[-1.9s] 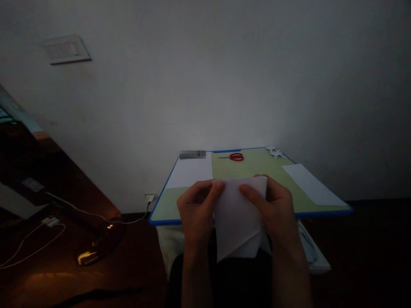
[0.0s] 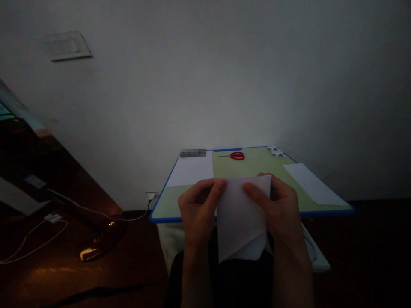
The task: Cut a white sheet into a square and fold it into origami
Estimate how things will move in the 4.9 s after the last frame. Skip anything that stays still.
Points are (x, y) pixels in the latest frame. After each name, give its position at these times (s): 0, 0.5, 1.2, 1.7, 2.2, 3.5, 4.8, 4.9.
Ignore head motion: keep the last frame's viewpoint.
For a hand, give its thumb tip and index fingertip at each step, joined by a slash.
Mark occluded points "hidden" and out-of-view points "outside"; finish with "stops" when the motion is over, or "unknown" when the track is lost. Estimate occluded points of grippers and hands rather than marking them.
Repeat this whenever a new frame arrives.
creased white paper sheet: (242, 217) (243, 219) (240, 216) (242, 220) (239, 219) (244, 193) (248, 197) (249, 199)
left hand: (224, 181)/(224, 184) (223, 182)/(224, 185) (220, 182)/(221, 184) (217, 182)/(218, 184) (216, 180)/(216, 182) (224, 181)/(220, 174) (231, 183)/(229, 177) (233, 184)/(230, 178)
right hand: (243, 186)/(254, 193) (244, 187)/(254, 193) (253, 181)/(253, 195) (261, 178)/(251, 177) (241, 207)/(237, 192) (256, 180)/(256, 171) (271, 171)/(270, 171) (272, 172)/(274, 168)

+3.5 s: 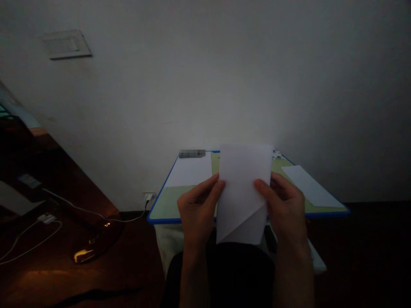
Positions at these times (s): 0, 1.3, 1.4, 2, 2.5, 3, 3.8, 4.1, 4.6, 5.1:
creased white paper sheet: (243, 194) (247, 199) (248, 201) (253, 204) (245, 195) (249, 170) (258, 217) (258, 225) (230, 214) (231, 213)
left hand: (224, 182)/(219, 175) (230, 184)/(228, 179) (232, 186)/(229, 180) (236, 189)/(236, 183) (227, 182)/(223, 177) (233, 188)/(225, 176) (238, 196)/(235, 203) (242, 201)/(238, 195) (218, 186)/(211, 188) (219, 185)/(214, 189)
right hand: (255, 181)/(255, 172) (270, 173)/(269, 173) (271, 174)/(272, 170) (284, 170)/(284, 171) (272, 173)/(263, 169) (250, 181)/(248, 177) (259, 208)/(255, 196) (243, 191)/(243, 196) (240, 183)/(241, 185) (243, 182)/(246, 183)

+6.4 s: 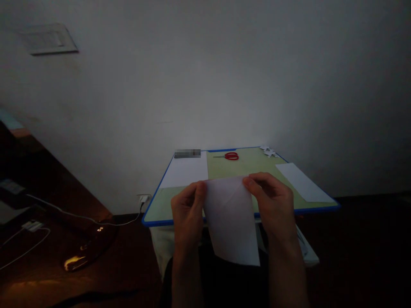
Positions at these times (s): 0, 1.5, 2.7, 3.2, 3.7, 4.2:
creased white paper sheet: (231, 220) (243, 210) (227, 191) (234, 192) (233, 192) (230, 200)
left hand: (204, 182)/(210, 197) (219, 182)/(214, 203) (206, 177)/(202, 195) (184, 176)/(194, 183) (213, 180)/(204, 175) (219, 186)/(222, 191)
right hand: (243, 180)/(245, 181) (265, 169)/(266, 173) (242, 182)/(240, 171) (249, 180)/(249, 175) (250, 179)/(251, 174) (249, 178)/(248, 163)

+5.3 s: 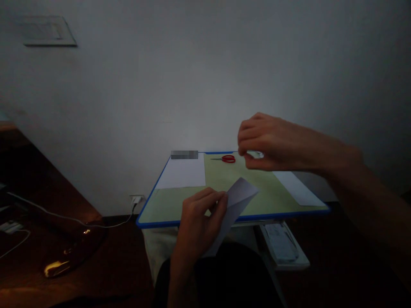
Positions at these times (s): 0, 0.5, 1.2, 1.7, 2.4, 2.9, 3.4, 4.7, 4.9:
creased white paper sheet: (228, 214) (237, 213) (247, 186) (278, 135) (224, 174) (233, 212) (231, 216) (236, 215) (234, 216)
left hand: (228, 196)/(233, 204) (225, 191)/(227, 192) (216, 196)/(220, 202) (203, 191)/(207, 192) (206, 177)/(210, 176) (222, 193)/(224, 194) (214, 188)/(214, 191) (221, 191)/(224, 191) (215, 188)/(218, 189)
right hand: (242, 163)/(245, 168) (227, 186)/(226, 190) (237, 150)/(239, 152) (283, 91)/(285, 90) (262, 177)/(262, 177) (241, 189)/(241, 187) (241, 194)/(241, 191) (233, 194)/(243, 191) (244, 183)/(244, 191)

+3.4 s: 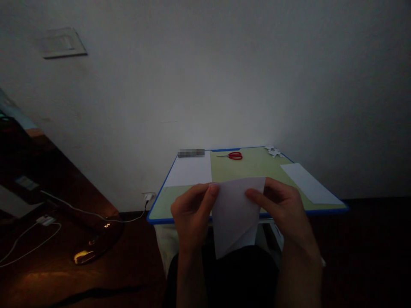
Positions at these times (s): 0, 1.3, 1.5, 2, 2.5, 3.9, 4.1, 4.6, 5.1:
creased white paper sheet: (236, 215) (241, 214) (239, 215) (243, 221) (239, 211) (245, 212) (245, 208) (245, 211) (233, 210)
left hand: (217, 187)/(218, 189) (225, 189)/(228, 190) (219, 186)/(222, 187) (215, 186)/(217, 187) (211, 183)/(212, 182) (221, 185)/(224, 187) (223, 186)/(227, 189) (224, 185)/(227, 188) (203, 180)/(202, 182)
right hand: (246, 192)/(246, 189) (237, 192)/(249, 189) (249, 181)/(249, 189) (255, 177)/(255, 178) (238, 184)/(253, 196) (267, 171)/(266, 189) (269, 171)/(269, 190) (269, 173)/(265, 182) (250, 180)/(253, 197)

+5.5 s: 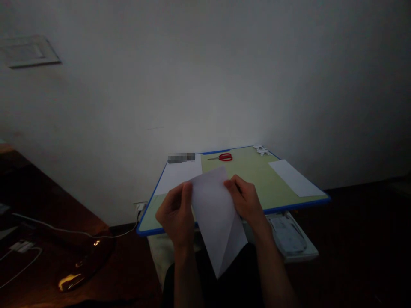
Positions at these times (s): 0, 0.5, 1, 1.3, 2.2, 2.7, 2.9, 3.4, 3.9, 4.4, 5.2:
creased white paper sheet: (218, 217) (217, 200) (210, 193) (209, 195) (214, 208) (230, 185) (229, 184) (230, 180) (215, 180) (210, 182) (217, 184)
left hand: (188, 183)/(188, 183) (202, 187)/(201, 201) (194, 183)/(194, 198) (192, 183)/(194, 195) (204, 188)/(201, 197) (216, 203)/(214, 202) (208, 195)/(205, 198) (204, 185)/(202, 188) (204, 182)/(203, 181) (207, 181)/(209, 177) (205, 181)/(213, 182)
right hand: (224, 180)/(233, 195) (234, 175)/(238, 193) (226, 180)/(233, 195) (222, 183)/(232, 196) (218, 190)/(217, 180) (237, 174)/(237, 171) (247, 171)/(246, 166) (233, 184)/(240, 166) (227, 183)/(227, 165) (216, 206)/(215, 169) (216, 186)/(227, 158)

